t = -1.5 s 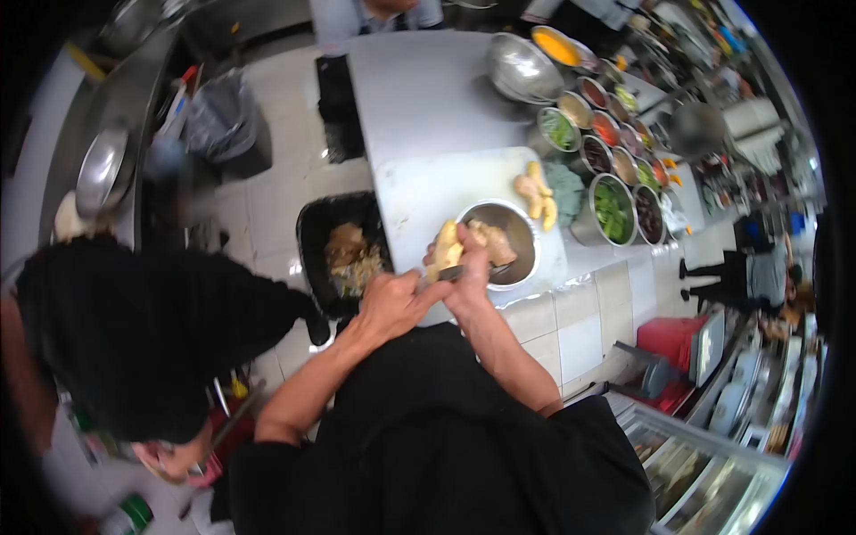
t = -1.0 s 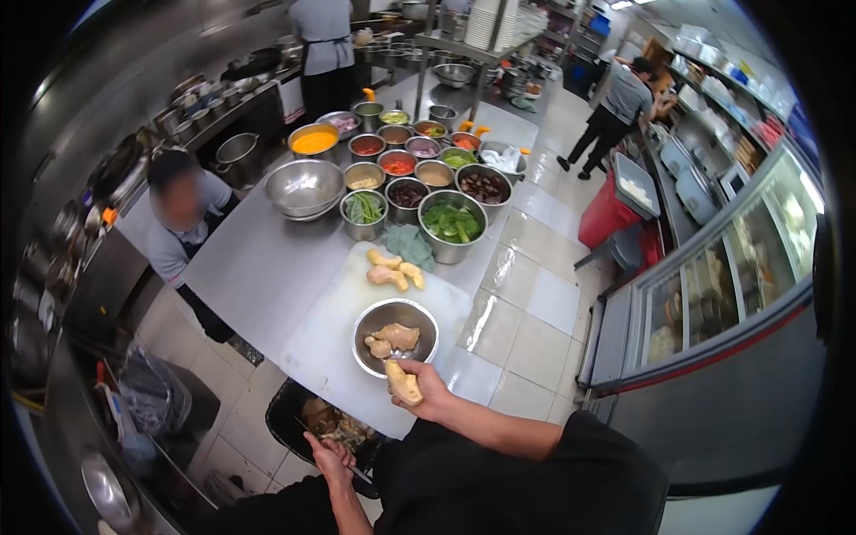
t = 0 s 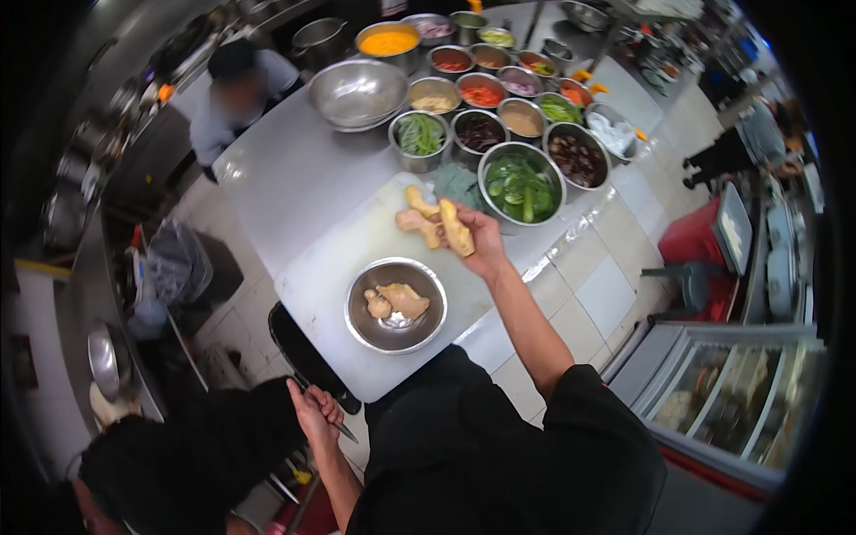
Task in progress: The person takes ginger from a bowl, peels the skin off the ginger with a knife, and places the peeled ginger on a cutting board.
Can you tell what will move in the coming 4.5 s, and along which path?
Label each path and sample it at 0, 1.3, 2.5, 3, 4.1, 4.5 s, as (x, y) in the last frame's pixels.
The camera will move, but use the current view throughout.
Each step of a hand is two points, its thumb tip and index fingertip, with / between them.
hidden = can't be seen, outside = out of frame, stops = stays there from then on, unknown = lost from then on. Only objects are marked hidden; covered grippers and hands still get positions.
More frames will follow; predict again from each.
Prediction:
small paring knife: (321, 405) (301, 359) (291, 353) (299, 336) (288, 349) (291, 348)
knobby round ginger piece: (377, 305) (377, 305) (400, 262) (329, 319) (295, 370) (301, 367)
left hand: (286, 383)/(319, 404) (289, 365)/(316, 391) (281, 364)/(309, 388) (308, 348)/(318, 361) (292, 380)/(318, 370) (298, 365)/(326, 372)
right hand: (461, 214)/(440, 199) (443, 249)/(442, 228) (417, 251)/(395, 241) (333, 302)/(318, 305) (294, 349)/(293, 351) (308, 361)/(306, 352)

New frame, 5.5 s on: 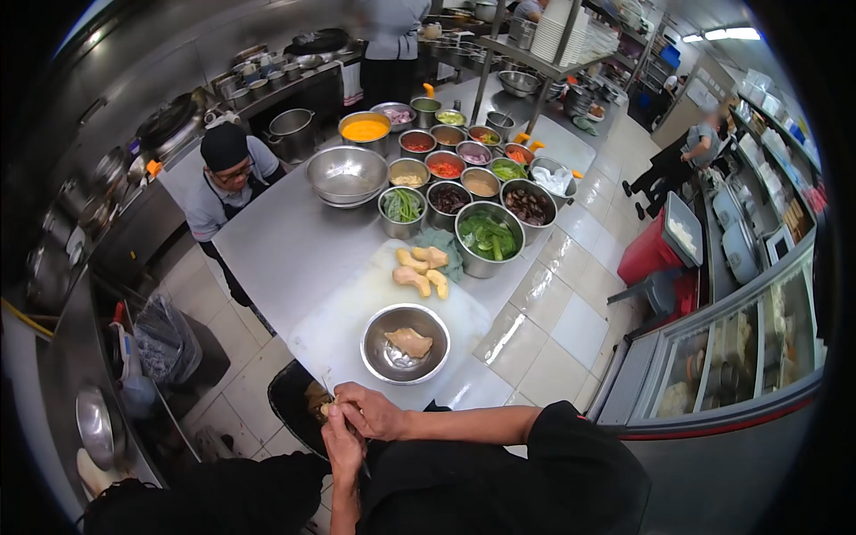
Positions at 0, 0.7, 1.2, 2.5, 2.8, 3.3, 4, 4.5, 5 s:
small paring knife: (326, 393) (333, 448) (326, 430) (346, 393) (351, 396) (349, 392) (344, 394) (328, 393) (321, 403)
knobby round ginger piece: (329, 408) (359, 382) (368, 386) (358, 404) (358, 404) (353, 395) (352, 399) (345, 394) (341, 399)
left hand: (326, 405)/(357, 420) (305, 413)/(330, 439) (315, 406)/(329, 432) (383, 416)/(338, 417) (379, 415)/(345, 418) (362, 404)/(344, 413) (352, 406)/(350, 418) (328, 402)/(342, 417) (350, 414)/(329, 426)
right hand: (344, 406)/(340, 396) (354, 363)/(349, 380) (365, 364)/(354, 378) (350, 387)/(347, 392) (347, 382)/(345, 392) (348, 373)/(345, 381) (332, 376)/(337, 393) (335, 368)/(336, 387) (334, 365)/(331, 393)

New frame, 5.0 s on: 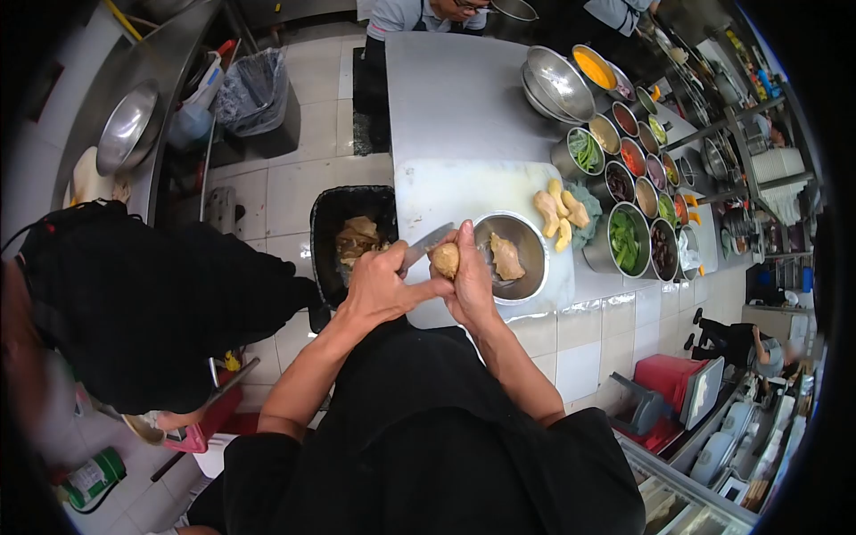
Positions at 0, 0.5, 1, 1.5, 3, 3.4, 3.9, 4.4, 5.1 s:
small paring knife: (421, 247) (431, 241) (435, 242) (437, 245) (404, 237) (435, 252) (436, 249) (447, 252) (406, 237)
left hand: (447, 282)/(402, 274) (453, 290)/(402, 256) (455, 285)/(403, 265) (458, 276)/(416, 273) (391, 237)/(388, 283) (462, 291)/(412, 274) (455, 277)/(415, 269) (454, 269)/(433, 283) (393, 242)/(387, 285)
right hand: (472, 223)/(439, 246) (467, 230)/(436, 250) (465, 235)/(442, 255) (472, 236)/(452, 254) (469, 225)/(448, 240) (464, 233)/(444, 243) (469, 236)/(448, 248) (473, 239)/(463, 257) (474, 232)/(449, 249)

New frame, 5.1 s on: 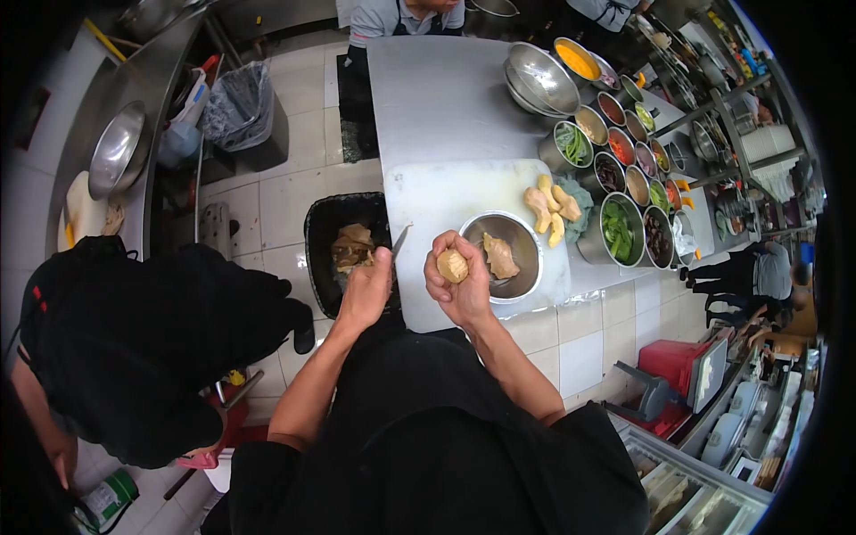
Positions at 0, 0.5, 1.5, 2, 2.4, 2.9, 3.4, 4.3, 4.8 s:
small paring knife: (399, 243) (420, 257) (436, 267) (442, 272) (423, 248) (393, 242) (422, 255) (389, 244) (426, 253)
knobby round ginger piece: (452, 265) (455, 268) (442, 282) (439, 269) (440, 258) (436, 261) (434, 264) (450, 261) (439, 265)
left hand: (385, 249)/(383, 292) (443, 293)/(397, 288) (450, 308)/(406, 281) (444, 290)/(403, 284) (415, 255)/(401, 285) (401, 259)/(376, 283) (445, 286)/(398, 279) (376, 242)/(381, 293) (449, 283)/(403, 281)
right hand: (464, 235)/(440, 253) (471, 238)/(445, 258) (447, 258)/(430, 269) (446, 259)/(430, 260) (456, 231)/(431, 251) (450, 236)/(429, 248) (453, 242)/(428, 245) (474, 235)/(446, 247) (465, 241)/(442, 244)

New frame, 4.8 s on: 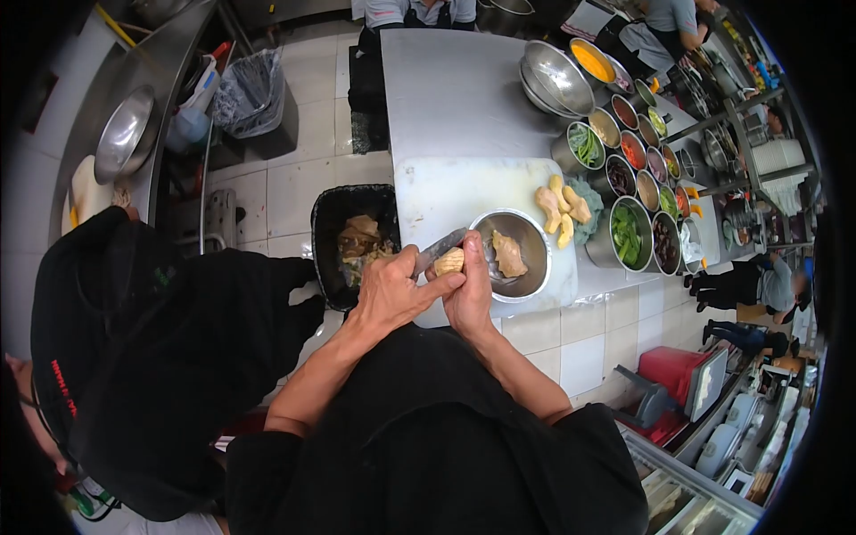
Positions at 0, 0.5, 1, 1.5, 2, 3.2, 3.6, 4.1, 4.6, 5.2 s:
small paring knife: (436, 249) (438, 254) (435, 258) (435, 257) (425, 243) (440, 268) (421, 245) (391, 233) (436, 251) (436, 256)
left hand: (459, 281)/(412, 277) (438, 266)/(416, 291) (457, 294)/(414, 279) (458, 290)/(412, 278) (420, 254)/(410, 287) (456, 288)/(410, 289) (411, 256)/(406, 295) (383, 240)/(377, 283) (458, 300)/(405, 275) (449, 277)/(404, 281)
right hand: (477, 239)/(454, 241) (482, 233)/(453, 241) (468, 242)/(446, 252) (464, 245)/(448, 257) (480, 236)/(448, 251) (466, 248)/(451, 260) (464, 231)/(447, 242) (462, 232)/(438, 233) (464, 246)/(450, 248) (461, 247)/(442, 252)

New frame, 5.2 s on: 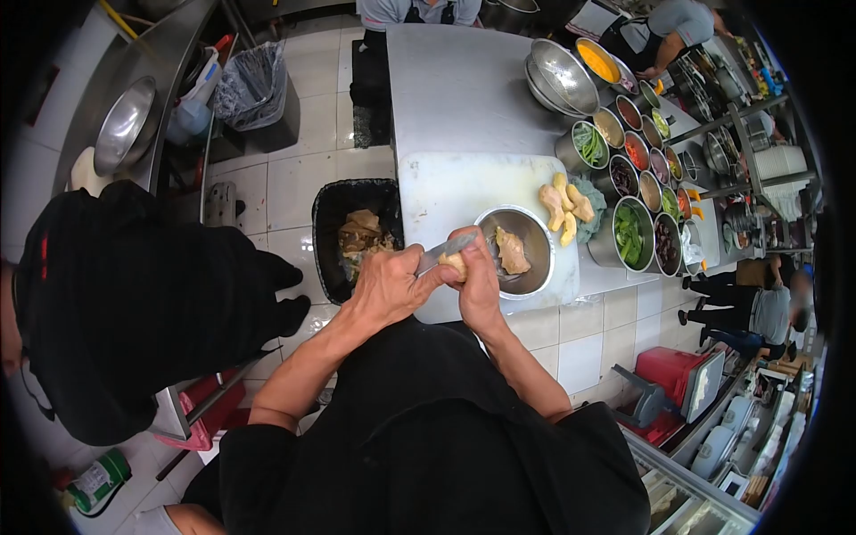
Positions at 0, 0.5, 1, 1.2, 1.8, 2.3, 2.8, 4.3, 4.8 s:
small paring knife: (443, 251) (443, 240) (437, 250) (443, 253) (459, 258) (411, 235) (443, 252) (458, 258) (456, 267)
knobby round ginger piece: (453, 265) (449, 256) (449, 261) (453, 263) (467, 262) (469, 251) (462, 273) stops
left hand: (456, 273)/(410, 277) (441, 257)/(409, 275) (458, 282)/(412, 279) (460, 284)/(416, 278) (468, 275)/(431, 284) (398, 235)/(395, 279) (470, 298)/(413, 280) (457, 272)/(431, 285) (464, 294)/(423, 291)
right hand: (469, 243)/(449, 248) (466, 227)/(446, 245) (467, 234)/(455, 247) (470, 239)/(457, 243) (487, 246)/(474, 248) (488, 224)/(473, 235) (476, 235)/(459, 252) (469, 247)/(454, 254) (468, 249)/(453, 258)

